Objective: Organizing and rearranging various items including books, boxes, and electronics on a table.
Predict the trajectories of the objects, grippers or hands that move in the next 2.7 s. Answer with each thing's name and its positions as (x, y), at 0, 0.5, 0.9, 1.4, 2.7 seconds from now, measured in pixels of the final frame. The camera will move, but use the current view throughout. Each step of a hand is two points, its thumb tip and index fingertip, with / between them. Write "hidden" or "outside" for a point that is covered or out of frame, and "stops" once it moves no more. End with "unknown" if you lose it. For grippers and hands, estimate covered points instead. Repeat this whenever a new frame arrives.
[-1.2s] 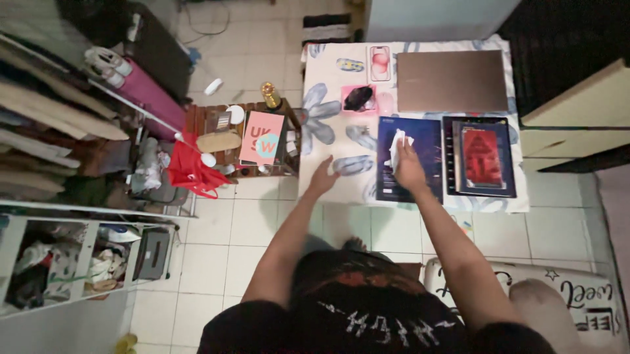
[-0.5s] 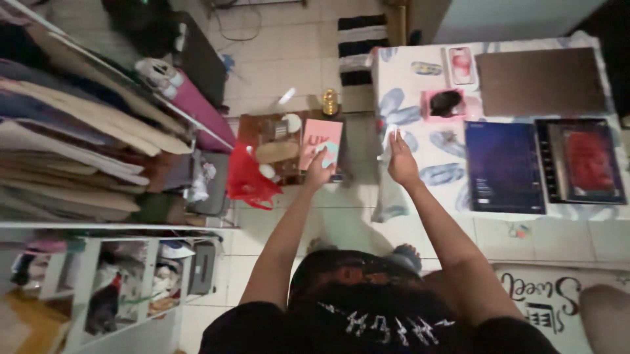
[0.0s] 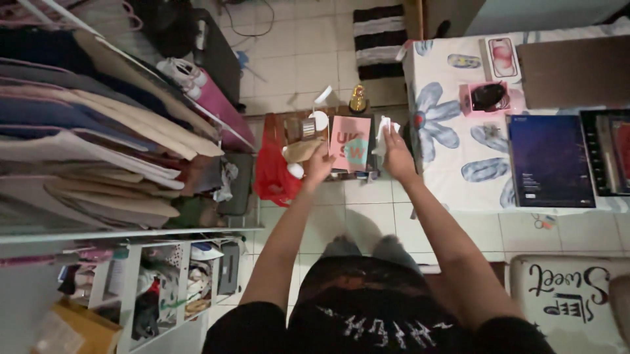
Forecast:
pink book with UKSW lettering: (349, 143) (349, 143) (349, 143) (349, 143) (391, 121)
white wiping cloth: (385, 136) (360, 153) (355, 158) (355, 166) (382, 121)
left hand: (338, 154)/(329, 139) (326, 163)/(320, 156) (327, 164)/(320, 161) (331, 167)/(324, 165) (368, 157)/(363, 151)
right hand: (390, 153)/(385, 125) (361, 162)/(356, 143) (357, 170)/(354, 150) (357, 173)/(357, 155) (374, 133)/(377, 113)

